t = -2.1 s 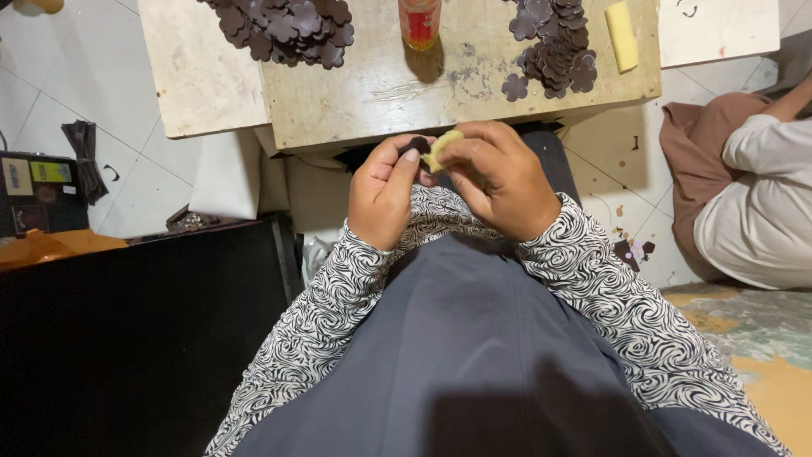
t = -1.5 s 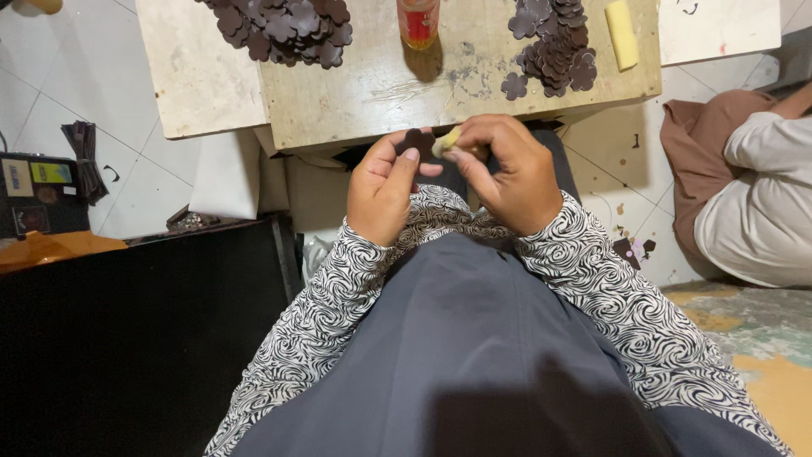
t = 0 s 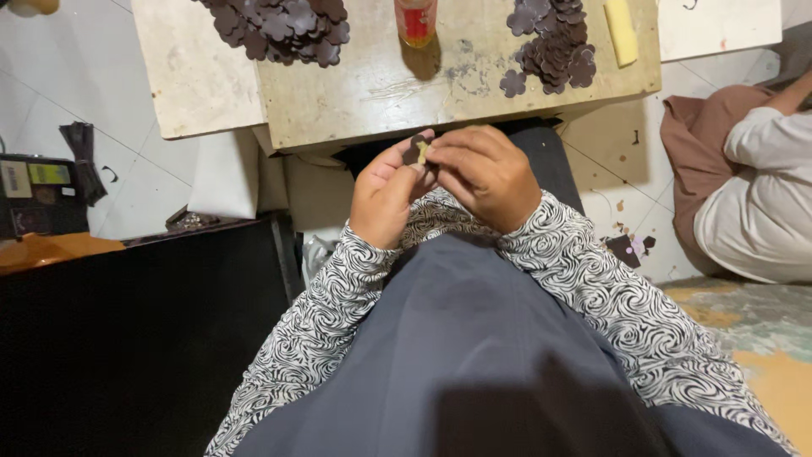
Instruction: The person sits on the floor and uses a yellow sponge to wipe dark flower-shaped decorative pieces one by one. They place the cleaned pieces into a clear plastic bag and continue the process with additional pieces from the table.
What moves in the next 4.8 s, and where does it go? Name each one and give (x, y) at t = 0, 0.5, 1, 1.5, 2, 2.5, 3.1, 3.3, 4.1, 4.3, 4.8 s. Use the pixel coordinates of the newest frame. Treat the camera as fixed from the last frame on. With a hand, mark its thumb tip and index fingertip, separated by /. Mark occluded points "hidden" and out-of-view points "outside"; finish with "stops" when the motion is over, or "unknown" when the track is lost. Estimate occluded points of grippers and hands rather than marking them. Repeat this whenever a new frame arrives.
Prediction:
dark brown flower-shaped piece: (415, 149) (411, 145) (411, 142) (415, 143) (416, 145) (415, 146) (414, 148) (415, 148) (426, 152) stops
small yellow wiping sponge: (422, 151) (421, 155) (421, 162) (426, 154) (428, 148) (429, 147) (428, 147) (428, 145) (426, 137) (434, 134) (456, 128)
left hand: (418, 163)/(432, 132) (407, 161)/(422, 129) (405, 158)/(421, 129) (411, 160)/(424, 137) (415, 157)/(426, 139) (419, 158)/(430, 141) (419, 161)/(428, 145) (420, 161)/(431, 145) (430, 163)/(448, 145) (422, 165)/(439, 142) (420, 170)/(440, 142)
right hand: (436, 167)/(434, 148) (432, 173)/(428, 155) (434, 178)/(431, 162) (441, 171)/(438, 155) (444, 162)/(440, 147) (445, 162)/(439, 146) (444, 161)/(439, 146) (445, 160)/(440, 144) (437, 167)/(429, 144) (457, 143)/(451, 121) (473, 136)/(464, 110)

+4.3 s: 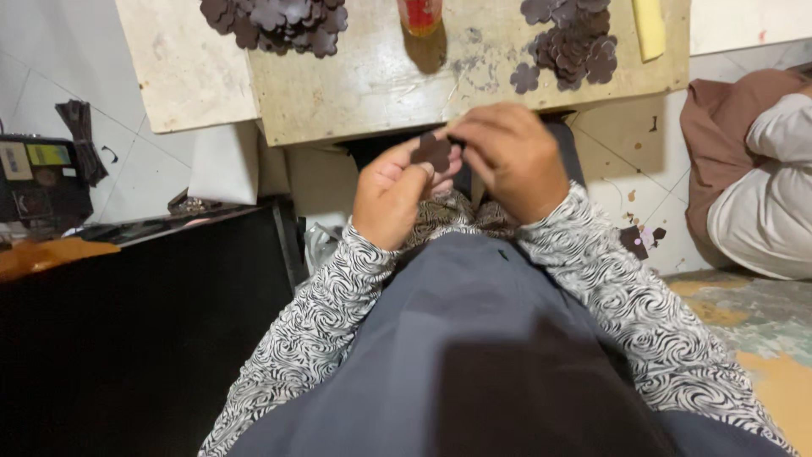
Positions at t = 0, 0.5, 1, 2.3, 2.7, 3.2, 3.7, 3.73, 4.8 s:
dark brown flower-shaped piece: (433, 152) (433, 159) (426, 156) (422, 149) (423, 152) (420, 152) (422, 153) (422, 154) (429, 168)
small yellow wiping sponge: (437, 139) (460, 134) (457, 137) (434, 162) (429, 143) (443, 151) (451, 157) (453, 155) hidden
left hand: (425, 166)/(443, 141) (422, 173)/(444, 143) (414, 163)/(436, 146) (407, 154)/(435, 141) (415, 157)/(440, 141) (399, 155)/(427, 137) (425, 169)/(420, 133) (426, 168)/(421, 131) (430, 175)/(446, 159)
right hand: (462, 146)/(455, 124) (478, 142)/(469, 117) (469, 157)/(461, 135) (443, 186)/(434, 177) (442, 171)/(437, 156) (460, 168)/(447, 156) (457, 164)/(449, 127) (459, 162)/(450, 129) (443, 168)/(433, 153)

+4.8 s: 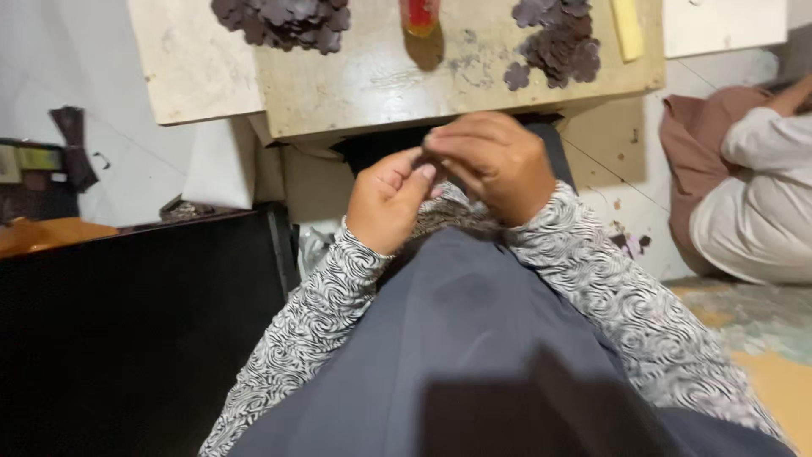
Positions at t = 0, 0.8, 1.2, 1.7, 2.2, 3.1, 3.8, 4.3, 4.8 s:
dark brown flower-shaped piece: (428, 159) (419, 161) (415, 126) (411, 83) hidden hidden hidden hidden hidden
small yellow wiping sponge: hidden (509, 145) (513, 136) (517, 135) (525, 132) outside outside outside (526, 82)
plastic bottle with red label and yellow cap: (420, 14) (420, 14) (420, 14) (420, 14) (420, 14) hidden hidden hidden (470, 75)
large pile of dark flower-shaped pieces: (283, 20) (283, 20) (283, 20) (283, 20) (283, 20) (283, 20) (283, 20) (283, 20) outside
left hand: (429, 164)/(444, 150) (398, 149)/(450, 136) (411, 118)/(413, 101) (403, 106)/(414, 118) (387, 54)/(352, 9) (462, 32)/outside (440, 28)/outside (435, 50)/(385, 1) (410, 58)/(294, 12)
right hand: (443, 153)/(434, 137) (515, 135)/(511, 122) (513, 129)/(512, 112) (518, 131)/(518, 113) (523, 130)/(532, 104) outside outside outside (496, 68)/(500, 51)

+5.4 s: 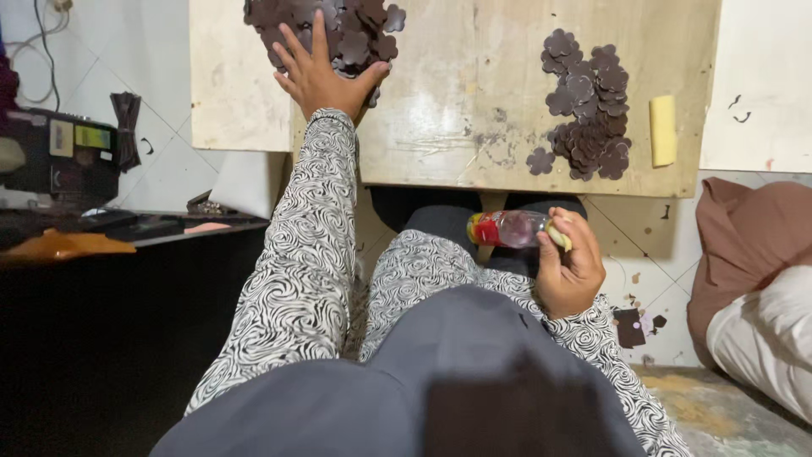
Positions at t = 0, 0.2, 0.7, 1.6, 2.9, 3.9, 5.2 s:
small yellow wiping sponge: (558, 236) (562, 231) (554, 222) (545, 218) (617, 89) (600, 91) (600, 91)
plastic bottle with red label and yellow cap: (510, 230) (509, 230) (502, 226) (494, 221) (545, 97) stops
clear plastic bag: hidden hidden hidden hidden (760, 96) outside (432, 253)
large pile of dark flower-shaped pieces: (327, 32) (334, 25) (356, 100) stops
small stack of dark flower-shaped pieces: hidden hidden hidden hidden (712, 70) (763, 105) (443, 238)
left hand: (398, 58)/outside (401, 55)/outside (417, 81)/(341, 12) (541, 108)/(504, 35) (452, 117)/(417, 81) (452, 120)/(433, 83) (385, 232)/(398, 232)
right hand: (544, 235)/(558, 220) (546, 228)/(560, 212) (538, 221)/(552, 206) (527, 218)/(547, 203) (612, 85)/(655, 37) outside (452, 295)/(470, 202)

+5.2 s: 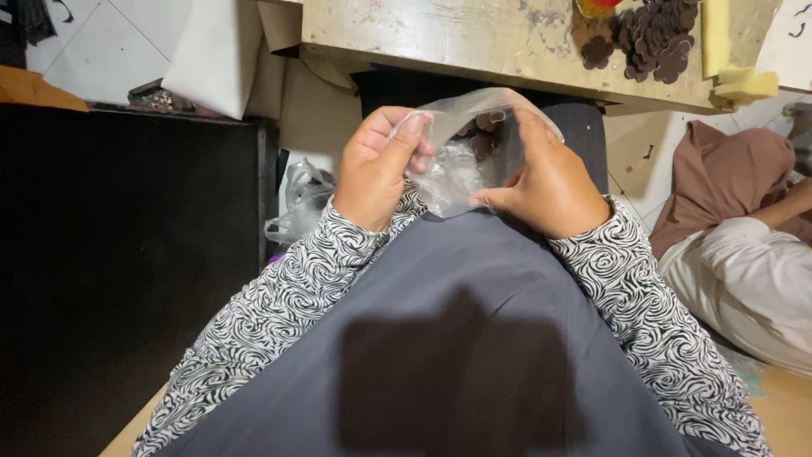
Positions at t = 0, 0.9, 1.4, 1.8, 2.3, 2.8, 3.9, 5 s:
clear plastic bag: (467, 150) (518, 156) (514, 150) (503, 138) (482, 127) (496, 145) (521, 131) (476, 128)
small stack of dark flower-shaped pieces: (485, 131) (485, 130) (486, 130) (510, 125) (545, 117) outside outside outside
left hand: (415, 121)/(427, 124) (606, 249)/(624, 221) (493, 180)/(494, 126) (488, 140)/(459, 112) (446, 99)/(432, 91) (462, 137)/(446, 130) (579, 217)/(634, 199) (425, 126)/(435, 117)
right hand: (476, 202)/(510, 96) (458, 120)/(453, 84) (450, 139)/(452, 109) (479, 150)/(470, 118) (531, 116)/(541, 99) outside (548, 75)/(486, 70) (439, 148)/(456, 144)

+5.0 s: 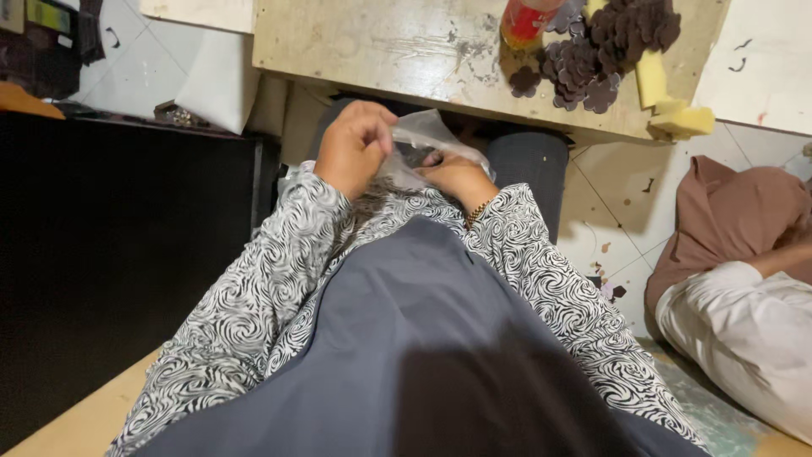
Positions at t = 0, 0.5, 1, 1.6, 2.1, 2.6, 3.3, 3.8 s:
clear plastic bag: (431, 150) (423, 148) (419, 144) (387, 79) (369, 14) (372, 81) outside outside
left hand: (380, 145)/(388, 137) (367, 175)/(389, 119) (369, 155)/(382, 109) (351, 123)/(344, 62) (337, 73)/(319, 11) (333, 143)/(311, 84) (302, 52)/outside (326, 54)/outside
right hand: (402, 168)/(423, 165) (404, 178)/(431, 169) (598, 94)/(618, 70) (411, 119)/(407, 54) outside outside outside outside

